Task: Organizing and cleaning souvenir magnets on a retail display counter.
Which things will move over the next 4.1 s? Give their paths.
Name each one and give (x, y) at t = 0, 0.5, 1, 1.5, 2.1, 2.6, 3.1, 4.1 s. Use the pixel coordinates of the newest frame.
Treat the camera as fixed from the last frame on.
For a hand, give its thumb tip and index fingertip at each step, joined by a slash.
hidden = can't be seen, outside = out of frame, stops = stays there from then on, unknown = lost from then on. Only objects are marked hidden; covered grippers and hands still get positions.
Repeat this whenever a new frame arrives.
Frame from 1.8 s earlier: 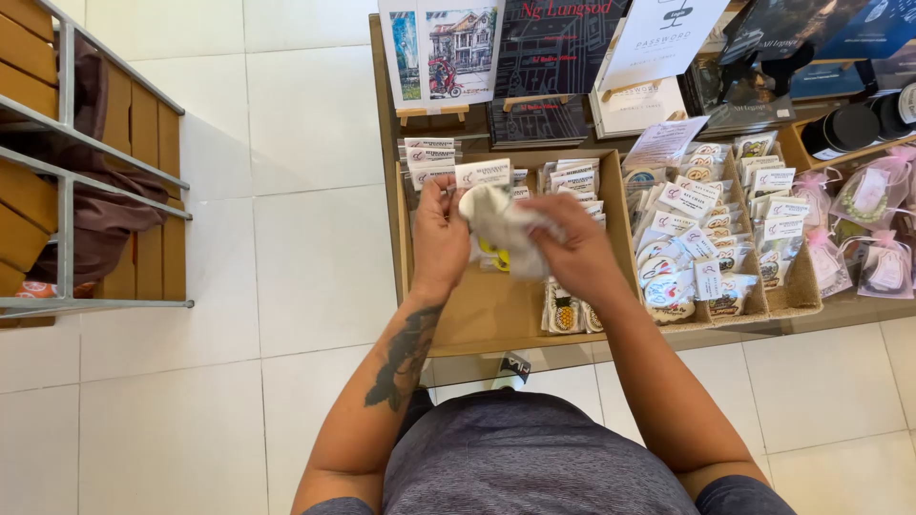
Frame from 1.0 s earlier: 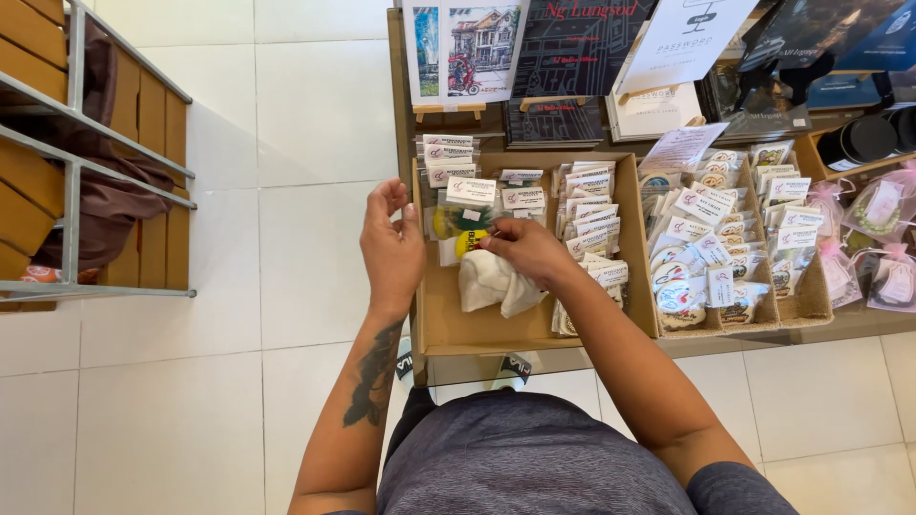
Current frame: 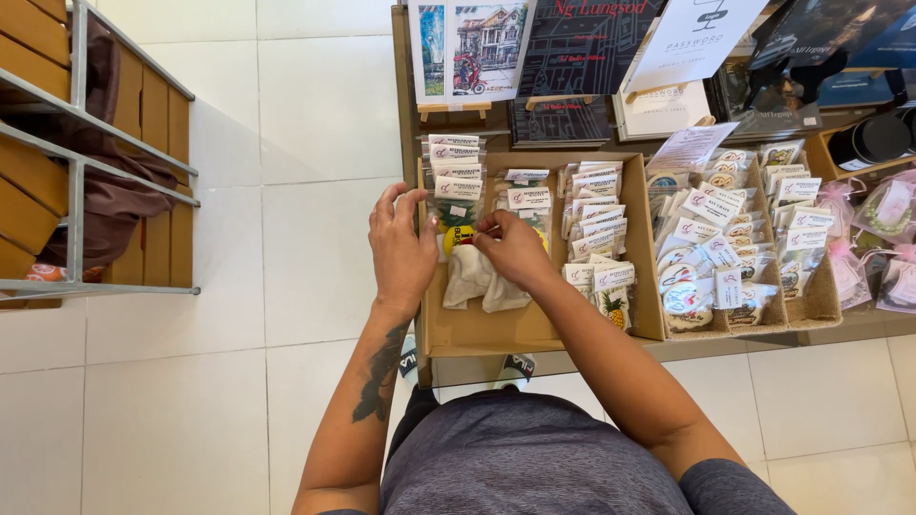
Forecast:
white cleaning cloth: (484, 280) (481, 281) (542, 260) (588, 241) (583, 245) (583, 244) (580, 245) (559, 277)
packaged round yellow magnet: (457, 220) (458, 223) (491, 204) stops
packaged round yellow magnet: (531, 212) (531, 212) (531, 212) (531, 212) (535, 231) (536, 234) (540, 238) (515, 195)
left hand: (432, 220)/(423, 196) (438, 224)/(431, 196) (486, 232)/(488, 209) (504, 235)/(498, 215) (502, 232)/(500, 226) (507, 239)/(504, 233) (529, 248)/(523, 242) (495, 202)/(501, 183)
right hand: (475, 238)/(483, 230) (482, 242)/(484, 229) (551, 216)/(545, 222) (595, 223)/(599, 208) (591, 225)/(589, 214) (594, 225)/(592, 213) (595, 222)/(592, 210) (559, 269)/(552, 248)

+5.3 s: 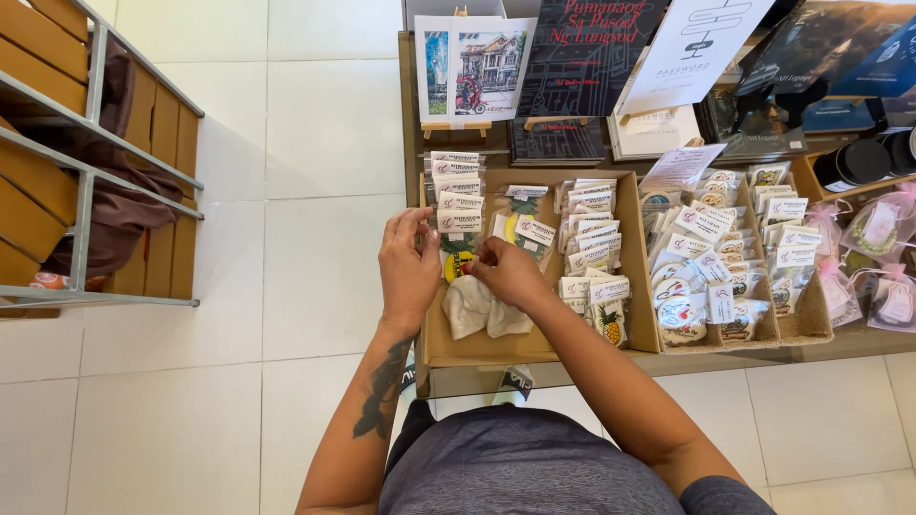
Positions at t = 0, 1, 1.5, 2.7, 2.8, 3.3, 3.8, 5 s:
white cleaning cloth: (482, 308) (579, 258) (585, 254) (538, 312) (550, 290) (546, 300) (503, 316) (593, 260)
packaged round yellow magnet: (459, 249) (479, 212) stops
packaged round yellow magnet: (531, 240) (531, 240) (534, 238) (515, 208) (520, 211) (515, 225) (474, 259) (486, 238)
left hand: (433, 232)/(431, 210) (511, 252)/(501, 232) (517, 263)/(494, 238) (489, 234)/(493, 209) (494, 236)/(498, 214) (485, 252)/(488, 232) (443, 242)/(450, 217) (524, 233)/(514, 218)
right hand: (466, 269)/(483, 263) (599, 217)/(595, 212) (590, 247)/(590, 232) (544, 308)/(535, 288) (559, 276)/(558, 252) (535, 267)/(528, 255) (481, 283)/(484, 279) (602, 227)/(600, 216)

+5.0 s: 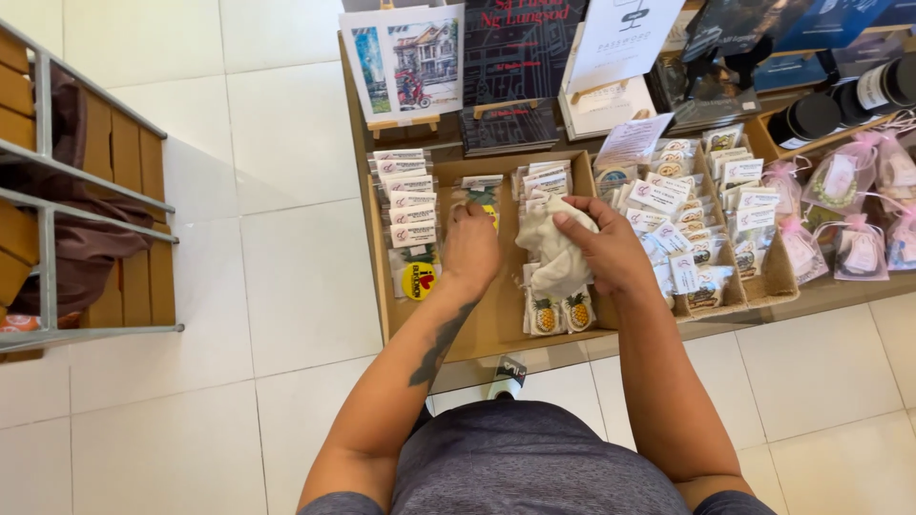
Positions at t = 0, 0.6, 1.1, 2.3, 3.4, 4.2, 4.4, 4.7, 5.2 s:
white cleaning cloth: (555, 249) (546, 251) (544, 256) (522, 239) (472, 319) (476, 312) (487, 259) (542, 220) (598, 239)
packaged round yellow magnet: (482, 200) (487, 198) (492, 202) (472, 204) (424, 269) (427, 272) (420, 269) stops
left hand: (489, 227)/(476, 213) (488, 226)/(465, 207) (500, 224)/(461, 196) (474, 230)/(473, 199) (391, 253)/(387, 201) (431, 246)/(435, 215) (444, 219)/(458, 206) (510, 216)/(535, 204) (551, 279)/(545, 256)
right hand: (559, 215)/(559, 203) (551, 225)/(549, 213) (552, 229)/(548, 218) (543, 228)/(526, 192) (444, 288)/(448, 291) (463, 271)/(470, 283) (500, 228)/(490, 218) (539, 214)/(547, 184) (597, 222)/(598, 200)

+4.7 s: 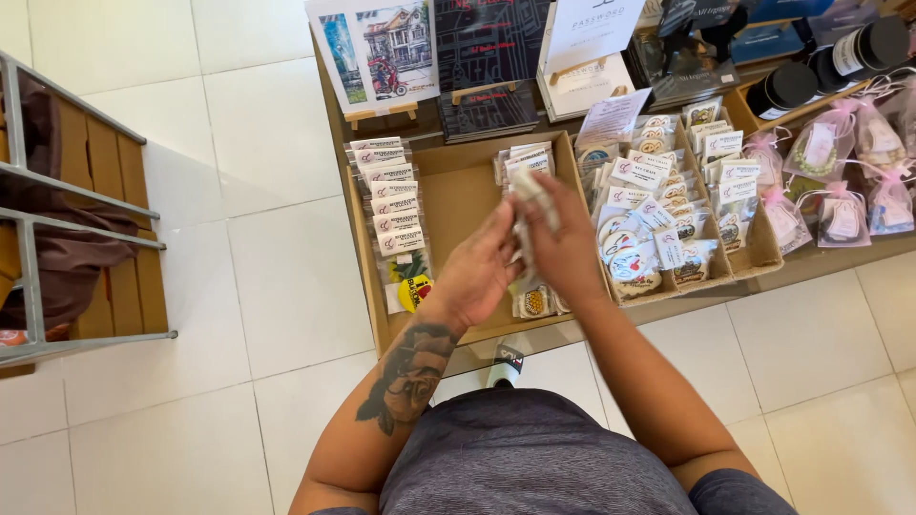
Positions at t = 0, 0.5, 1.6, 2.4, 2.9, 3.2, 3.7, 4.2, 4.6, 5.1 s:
white cleaning cloth: (531, 212) (589, 228) (607, 231) (591, 256) (580, 216) (564, 216) (600, 219) (597, 219) (616, 214) (555, 268)
packaged pineapple magnet: (532, 299) (532, 299) (532, 299) (532, 299) (532, 299) (532, 299) (532, 299) (549, 270) (541, 234) (498, 206)
left hand: (498, 209)/(523, 195) (544, 270)/(537, 247) (545, 271)/(545, 254) (553, 225)/(564, 217) (506, 197)/(519, 186) (511, 209)/(525, 199) (545, 263)/(542, 246) (554, 272)/(554, 261) (519, 220)/(520, 209) (478, 201)/(486, 192)
right hand: (527, 206)/(535, 175) (587, 210)/(587, 188) (614, 218)/(621, 198) (582, 252)/(577, 227) (580, 205)/(583, 186) (558, 217)/(566, 194) (600, 211)/(603, 197) (604, 210)/(608, 196) (626, 201)/(633, 185) (557, 269)/(542, 243)

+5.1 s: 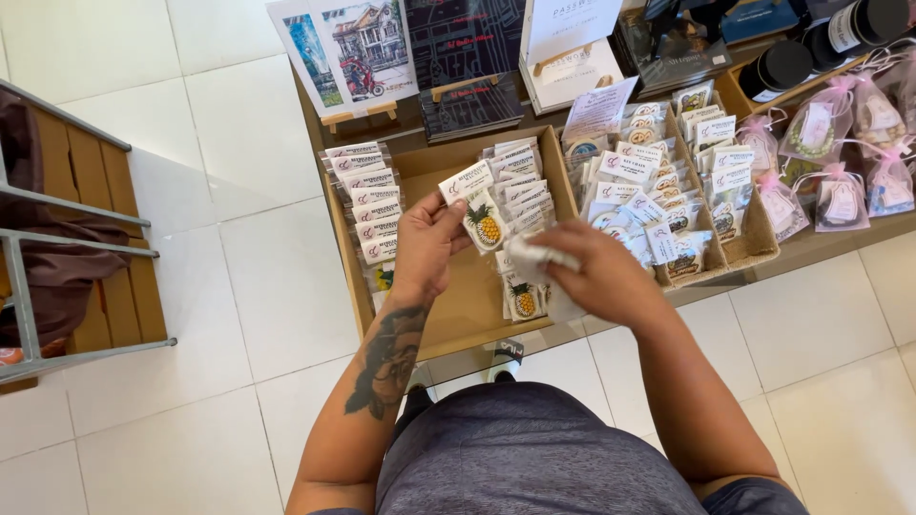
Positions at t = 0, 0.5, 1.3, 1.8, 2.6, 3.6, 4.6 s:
white cleaning cloth: (541, 269) (529, 268) (493, 275) (575, 243) (590, 236) (517, 266) (572, 232)
packaged pineapple magnet: (478, 209) (459, 209) (474, 221) (457, 243) (454, 257) (454, 257) hidden
packaged pineapple magnet: (522, 295) (522, 295) (522, 295) (522, 295) (522, 295) (456, 219) (458, 235)
left hand: (460, 203)/(468, 192) (442, 198)/(452, 185) (461, 220)/(465, 201) (447, 235)/(441, 208) (525, 266)/(521, 245) (444, 210)/(447, 194) (475, 244)/(466, 215)
right hand: (542, 270)/(526, 244) (543, 255)/(531, 229) (498, 279)/(489, 253) (574, 232)/(575, 209) (593, 223)/(594, 205) (529, 287)/(509, 269) (571, 222)/(572, 198)

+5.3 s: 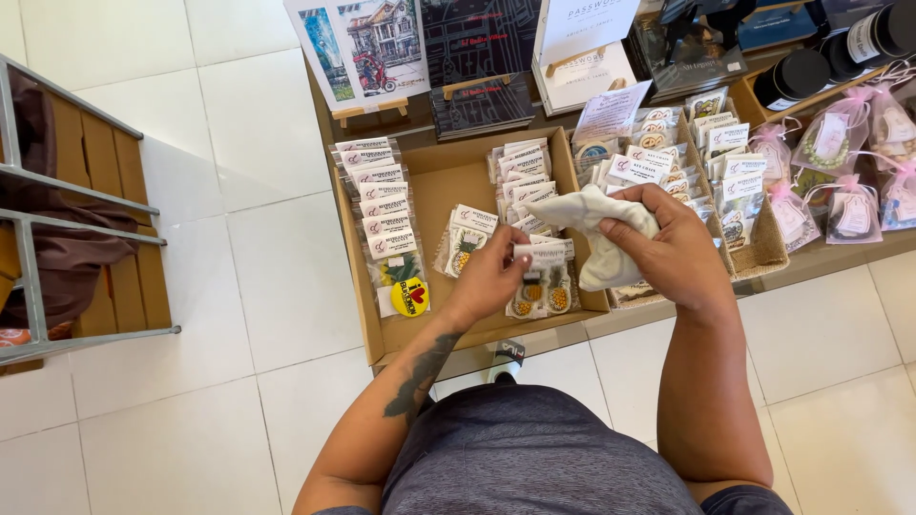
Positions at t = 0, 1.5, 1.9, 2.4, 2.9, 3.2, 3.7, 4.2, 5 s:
white cleaning cloth: (601, 232) (506, 301) (569, 274) (607, 244) (604, 243) (591, 243) (510, 261) (520, 279) (591, 246)
packaged pineapple magnet: (525, 278) (480, 256) (470, 278) (473, 306) (473, 306) (473, 306) (473, 306) (473, 306) hidden
packaged pineapple magnet: hidden hidden (528, 294) (528, 294) (528, 294) (519, 279) (501, 227) (485, 227) (483, 283)
left hand: (529, 258)/(525, 244) (465, 262)/(459, 220) (469, 249)/(489, 209) (497, 262)/(504, 240) (519, 279)/(519, 266) (523, 256)/(519, 249) (490, 226)/(495, 218) (474, 220)/(480, 209) (469, 293)/(459, 270)
right hand: (602, 224)/(607, 206) (498, 301)/(491, 264) (571, 263)/(555, 244) (617, 225)/(609, 208) (614, 224)/(607, 205) (601, 227)/(594, 213) (520, 292)/(500, 267) (523, 287)/(509, 267) (593, 235)/(590, 216)

